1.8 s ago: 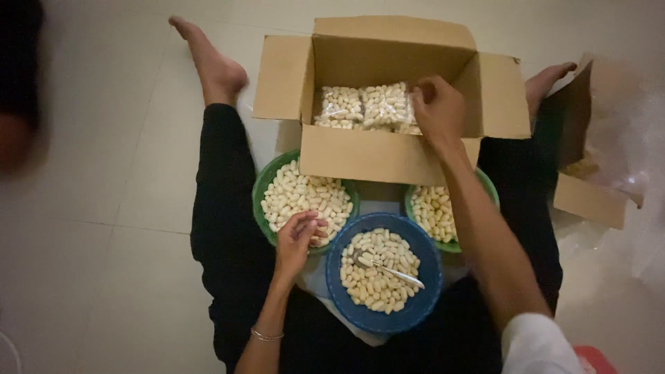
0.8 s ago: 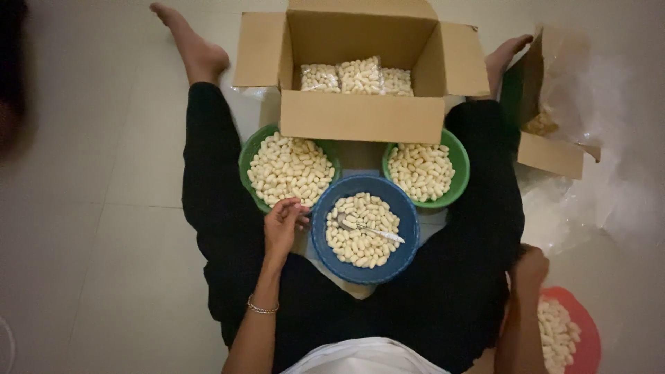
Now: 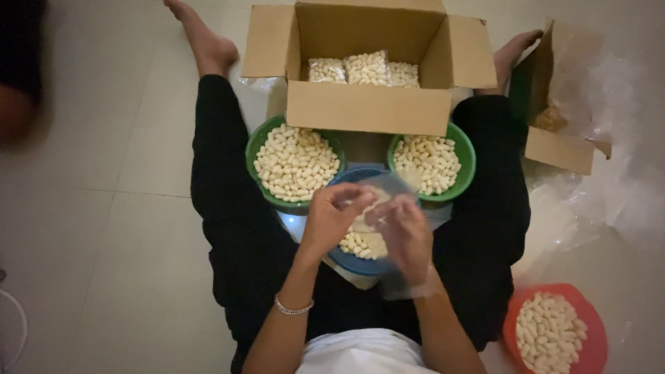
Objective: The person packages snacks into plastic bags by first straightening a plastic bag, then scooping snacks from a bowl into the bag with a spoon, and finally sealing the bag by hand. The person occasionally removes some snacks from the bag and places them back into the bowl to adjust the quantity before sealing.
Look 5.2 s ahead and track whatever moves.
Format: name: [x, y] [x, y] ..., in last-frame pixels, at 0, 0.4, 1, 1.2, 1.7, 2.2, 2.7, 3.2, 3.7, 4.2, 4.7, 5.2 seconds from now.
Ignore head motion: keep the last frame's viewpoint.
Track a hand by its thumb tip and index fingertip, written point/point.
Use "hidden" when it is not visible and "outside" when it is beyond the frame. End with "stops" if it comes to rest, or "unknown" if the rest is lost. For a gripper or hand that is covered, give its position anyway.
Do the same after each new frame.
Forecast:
clear plastic bag: [393, 231] [362, 209] [355, 212] [354, 209] [352, 223] [377, 240] [364, 263] [350, 199] [355, 193] [360, 205] [356, 203] [362, 203]
left hand: [374, 197]/[372, 193] [343, 174]/[340, 179] [346, 173]/[337, 173] [360, 183]/[343, 180] [368, 210]/[360, 166] [350, 202]/[350, 208] [347, 207]/[348, 208] [291, 181]/[323, 176] [296, 184]/[304, 188] [300, 181]/[305, 172] [296, 171]/[303, 173] [368, 244]/[344, 180]
right hand: [397, 206]/[395, 206] [382, 240]/[382, 215] [378, 244]/[389, 204] [400, 195]/[412, 172] [388, 199]/[395, 196] [425, 224]/[409, 229] [390, 231]/[387, 225] [410, 181]/[409, 177] [424, 190]/[417, 174] [423, 197]/[393, 192] [423, 196]/[392, 185] [410, 184]/[381, 183]

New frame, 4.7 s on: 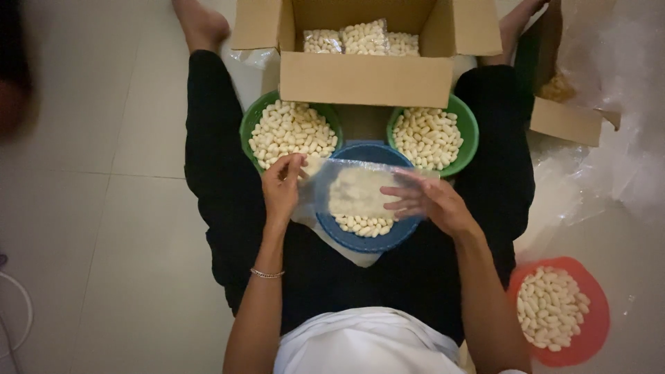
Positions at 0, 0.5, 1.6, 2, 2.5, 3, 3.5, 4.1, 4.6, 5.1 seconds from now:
clear plastic bag: [359, 189] [364, 189] [363, 192] [361, 185] [360, 181] [369, 182] [330, 175] [326, 177] [312, 170] [312, 170]
metal spoon: [385, 206] [385, 206] [385, 206] [385, 206] [385, 206] [385, 206] [385, 206] [385, 206] [373, 201] [373, 188]
left hand: [296, 157]/[304, 158] [370, 230]/[345, 165] [339, 218]/[343, 165] [339, 213]/[335, 159] [340, 204]/[297, 171] [290, 193]/[301, 181] [284, 180]/[285, 154] [285, 176]/[278, 146] [256, 172]/[263, 155] [251, 175]/[265, 159]
right hand: [427, 181]/[396, 170] [414, 169]/[384, 168] [401, 207]/[398, 201] [392, 201]/[390, 198] [390, 193]/[393, 189] [424, 144]/[422, 142] [375, 181]/[372, 182] [373, 200]/[371, 203] [390, 213]/[394, 206] [384, 190]/[379, 183]

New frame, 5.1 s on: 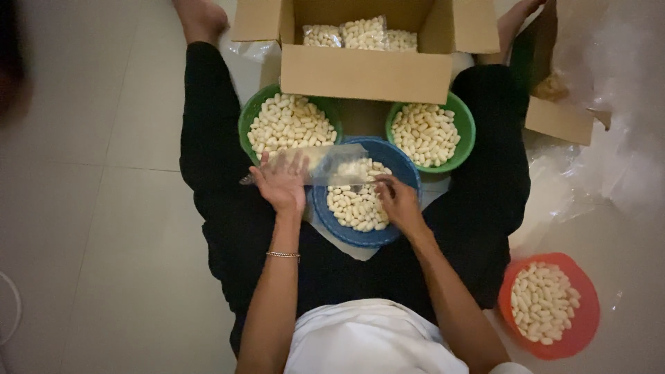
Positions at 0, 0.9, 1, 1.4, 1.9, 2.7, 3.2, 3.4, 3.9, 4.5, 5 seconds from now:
clear plastic bag: [310, 165] [310, 168] [310, 169] [310, 168] [308, 167] [309, 170] [310, 167] [310, 162] [323, 172] stops
metal spoon: [372, 184] [379, 184] [379, 185] [375, 189] [381, 190] [417, 163] [378, 166] [445, 154] [376, 181] [372, 187] [372, 189]
left hand: [248, 168]/[263, 153] [250, 171]/[264, 154] [250, 171]/[264, 154] [248, 170]/[263, 154] [246, 170]/[260, 153] [249, 170]/[262, 153] [248, 171]/[267, 153] [250, 169]/[270, 152] [262, 163]/[281, 150] [261, 168]/[276, 151] [261, 166]/[276, 151]
right hand: [382, 186]/[376, 180] [394, 182]/[385, 187] [397, 182]/[387, 193] [388, 181]/[381, 194] [403, 180]/[393, 184] [457, 154]/[445, 153] [412, 174]/[405, 169] [493, 174]/[482, 164] [393, 183]/[385, 177] [397, 183]/[386, 183] [396, 183]/[386, 183]

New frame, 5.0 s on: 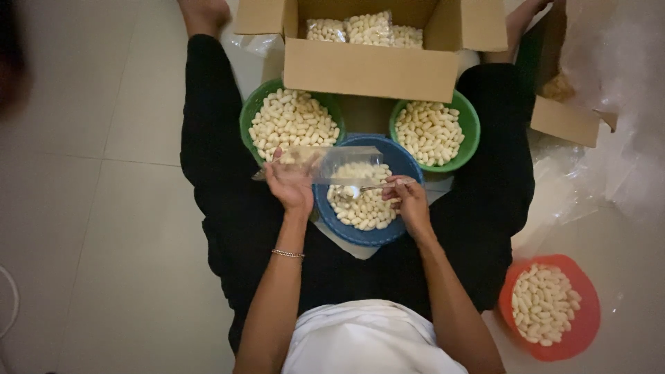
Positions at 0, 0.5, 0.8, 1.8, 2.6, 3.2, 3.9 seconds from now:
metal spoon: [376, 187] [417, 179] [439, 173] [379, 173] [377, 187] [375, 191] [422, 180]
right hand: [398, 180]/[388, 180] [449, 177]/[438, 174] [474, 169]/[462, 166] [396, 179]/[386, 174] [389, 178]/[381, 189] [391, 182]/[381, 195] [455, 175]/[443, 175]

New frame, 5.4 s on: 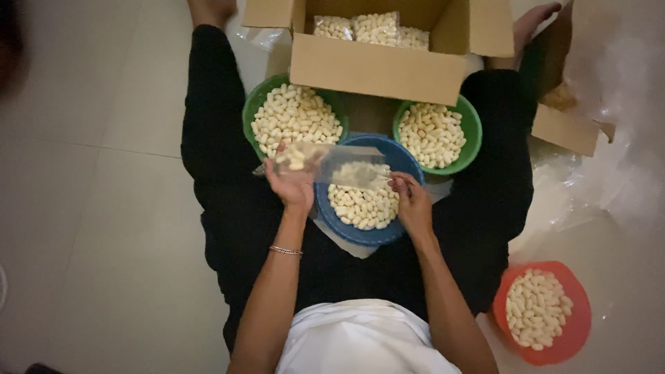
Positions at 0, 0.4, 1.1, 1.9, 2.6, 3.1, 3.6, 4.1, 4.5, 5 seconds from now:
metal spoon: [384, 176] [378, 185] [402, 184] [378, 170] [415, 167] [375, 188] [374, 189] [432, 173] stops
right hand: [400, 181]/[392, 175] [391, 183]/[381, 181] [427, 183]/[417, 179] [401, 177]/[389, 169] [444, 174]/[429, 178] [391, 187]/[381, 184] [394, 186]/[386, 197] [463, 175]/[453, 168] [459, 174]/[444, 169] [476, 187]/[461, 176]

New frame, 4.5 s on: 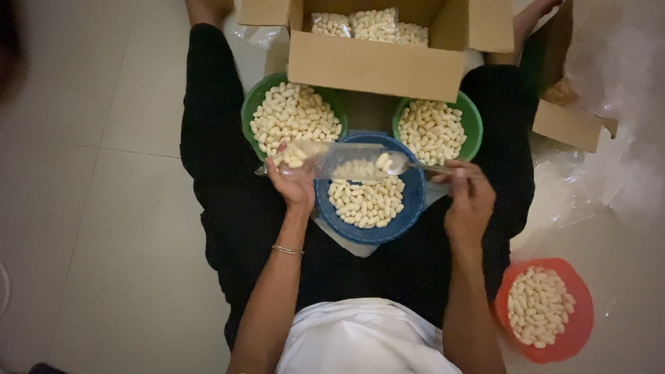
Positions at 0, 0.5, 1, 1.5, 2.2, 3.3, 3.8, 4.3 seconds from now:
clear plastic bag: [324, 160] [322, 161] [319, 168] [314, 171] [315, 169] [323, 171] [332, 175] [355, 158]
metal spoon: [426, 167] [427, 168] [402, 171] [373, 176] [372, 181] [451, 188] [395, 178] [397, 164]
left hand: [263, 158]/[284, 142] [260, 161]/[281, 143] [265, 159]/[293, 139] [267, 160]/[294, 136] [258, 158]/[282, 138] [259, 160]/[280, 142] [271, 156]/[291, 140] [295, 159]/[330, 164]
right hand: [459, 170]/[444, 165] [476, 183]/[461, 172] [426, 173]/[408, 177] [383, 179]/[374, 173] [392, 177]/[379, 179] [493, 188]/[479, 183] [427, 179]/[416, 173] [412, 173]/[406, 162]

